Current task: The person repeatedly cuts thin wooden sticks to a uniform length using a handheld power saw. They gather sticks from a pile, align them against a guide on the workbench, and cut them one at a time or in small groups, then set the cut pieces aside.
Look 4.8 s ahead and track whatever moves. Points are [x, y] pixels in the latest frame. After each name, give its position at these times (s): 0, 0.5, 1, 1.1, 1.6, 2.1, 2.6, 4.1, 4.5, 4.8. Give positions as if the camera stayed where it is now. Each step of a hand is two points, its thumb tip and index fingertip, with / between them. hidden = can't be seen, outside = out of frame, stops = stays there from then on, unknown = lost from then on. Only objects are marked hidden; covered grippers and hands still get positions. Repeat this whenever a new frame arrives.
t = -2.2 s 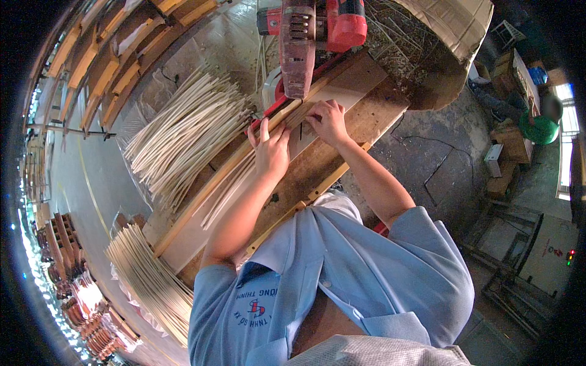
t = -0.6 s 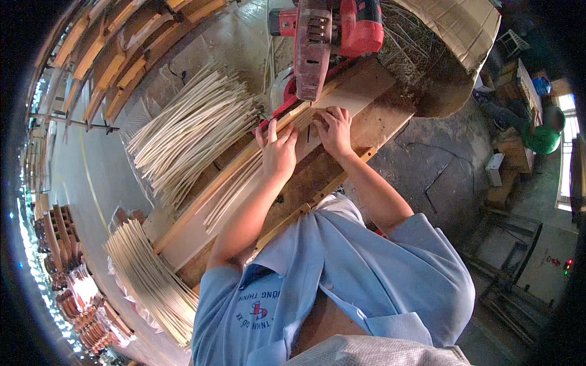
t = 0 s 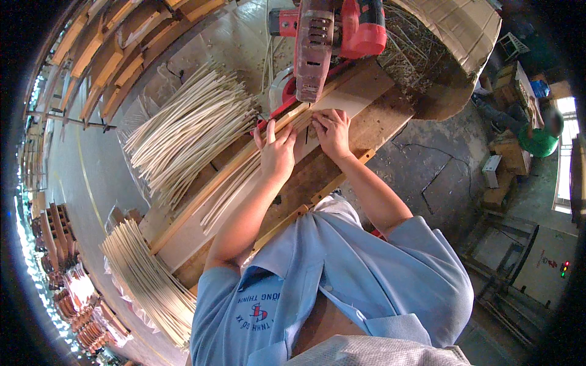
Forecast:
red miter saw head: [331, 37] [331, 37] [331, 37] [331, 37] [331, 37] [331, 37] [331, 37] [341, 22] [354, 31] [342, 30]
left hand: [290, 141]/[293, 131] [290, 141]/[293, 133] [290, 141]/[292, 132] [290, 140]/[293, 131] [291, 141]/[293, 132] [293, 140]/[294, 131] [292, 142]/[295, 129] [306, 130]/[305, 121] [301, 132]/[298, 126] [296, 135]/[299, 125]
right hand: [314, 122]/[314, 115] [314, 122]/[316, 111] [313, 122]/[314, 112] [314, 122]/[315, 110] [314, 121]/[314, 111] [305, 136]/[305, 118] [304, 138]/[305, 118] outside outside outside

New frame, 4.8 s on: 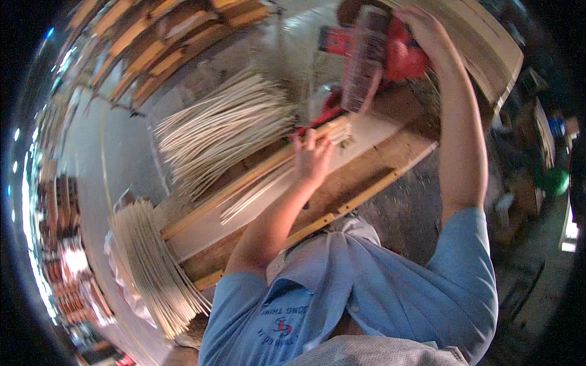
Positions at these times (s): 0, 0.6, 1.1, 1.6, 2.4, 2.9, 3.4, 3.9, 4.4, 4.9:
red miter saw head: [380, 55] [362, 72] [360, 78] [364, 88] [366, 87] [363, 90] [362, 92] [367, 87] [366, 57] [373, 55]
left hand: [328, 149]/[332, 141] [312, 158]/[324, 144] [311, 157]/[321, 145] [318, 157]/[322, 146] [319, 157]/[325, 142] [327, 154]/[331, 139] [330, 153]/[334, 138] [326, 153]/[328, 141] [319, 153]/[325, 142] [320, 155]/[325, 138]
right hand: [395, 8]/[390, 3] [393, 29]/[391, 32] [385, 73]/[383, 65] [390, 93]/[385, 83] [386, 113]/[382, 100] [382, 121]/[379, 106] [381, 129]/[376, 117] [383, 118]/[387, 97] [419, 40]/[414, 34] [323, 137]/[319, 139]

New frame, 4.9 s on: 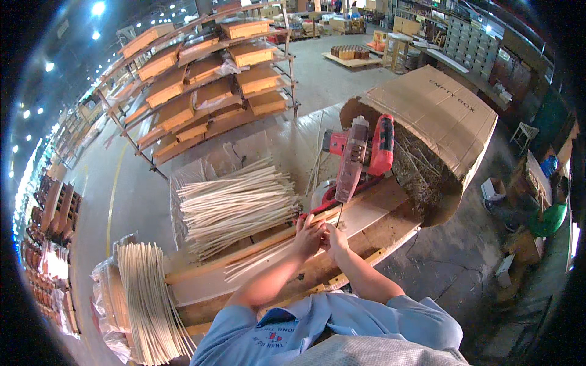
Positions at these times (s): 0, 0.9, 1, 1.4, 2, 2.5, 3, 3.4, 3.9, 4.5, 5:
small bunch of thin wooden sticks: [280, 250] [238, 221] [231, 212] [234, 211] hidden hidden hidden hidden hidden hidden hidden
small bunch of thin wooden sticks: hidden hidden hidden hidden [176, 306] [179, 299] [180, 283] [194, 284] [198, 287] stops
left hand: [321, 237]/[327, 223] [245, 226]/[245, 212] [240, 219]/[241, 205] [247, 210]/[242, 198] [184, 313]/[171, 309] [190, 316]/[180, 308] [190, 310]/[183, 303] [194, 306]/[190, 301] [197, 306]/[195, 301] [196, 305]/[201, 306] [199, 304]/[203, 303]
right hand: [325, 222]/[322, 224] [278, 224]/[278, 224] [272, 240]/[272, 236] [276, 250]/[272, 239] [219, 288]/[221, 292] [180, 305]/[185, 311] [184, 300]/[187, 305] [196, 286]/[198, 290] stops

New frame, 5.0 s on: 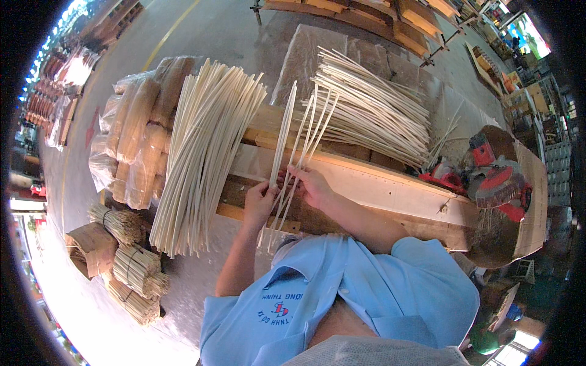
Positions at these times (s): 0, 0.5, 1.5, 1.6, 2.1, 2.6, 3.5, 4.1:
small bunch of thin wooden sticks: [293, 165] [294, 162] [395, 156] [412, 162] [398, 209] [405, 208] [417, 209] [410, 196]
left hand: [275, 187]/[277, 187] [278, 186]/[281, 188] [289, 187]/[275, 163] [337, 207]/[332, 177] [398, 226]/[400, 210] [397, 227]/[400, 215] [420, 222]/[428, 212] [396, 200]/[388, 193]
right hand: [289, 166]/[288, 168] [294, 163]/[286, 167] [375, 161]/[375, 171] [385, 174]/[388, 185] [417, 231]/[419, 216] [428, 248]/[413, 242] [415, 213]/[416, 210] [416, 200]/[422, 190]

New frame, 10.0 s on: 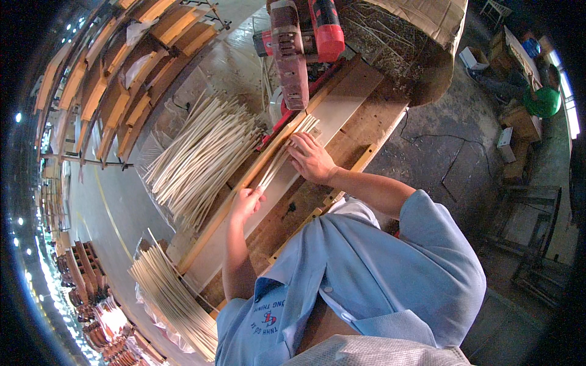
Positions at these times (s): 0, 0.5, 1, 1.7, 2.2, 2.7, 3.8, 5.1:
small bunch of thin wooden sticks: [271, 172] [271, 172] [272, 173] [270, 170] [271, 167] [263, 174] [262, 178] [263, 181]
left hand: [263, 184]/[262, 201] [263, 185]/[263, 201] [263, 186]/[264, 201] [260, 187]/[250, 199] [265, 179]/[263, 173] [288, 156]/[288, 151] [293, 153]/[291, 148] [293, 153]/[292, 147]
right hand: [292, 161]/[288, 147] [295, 163]/[288, 147] [292, 163]/[287, 145] [291, 166]/[287, 143] [291, 167]/[288, 143] [293, 167]/[288, 138] [318, 128]/[317, 123] [311, 136]/[314, 124]

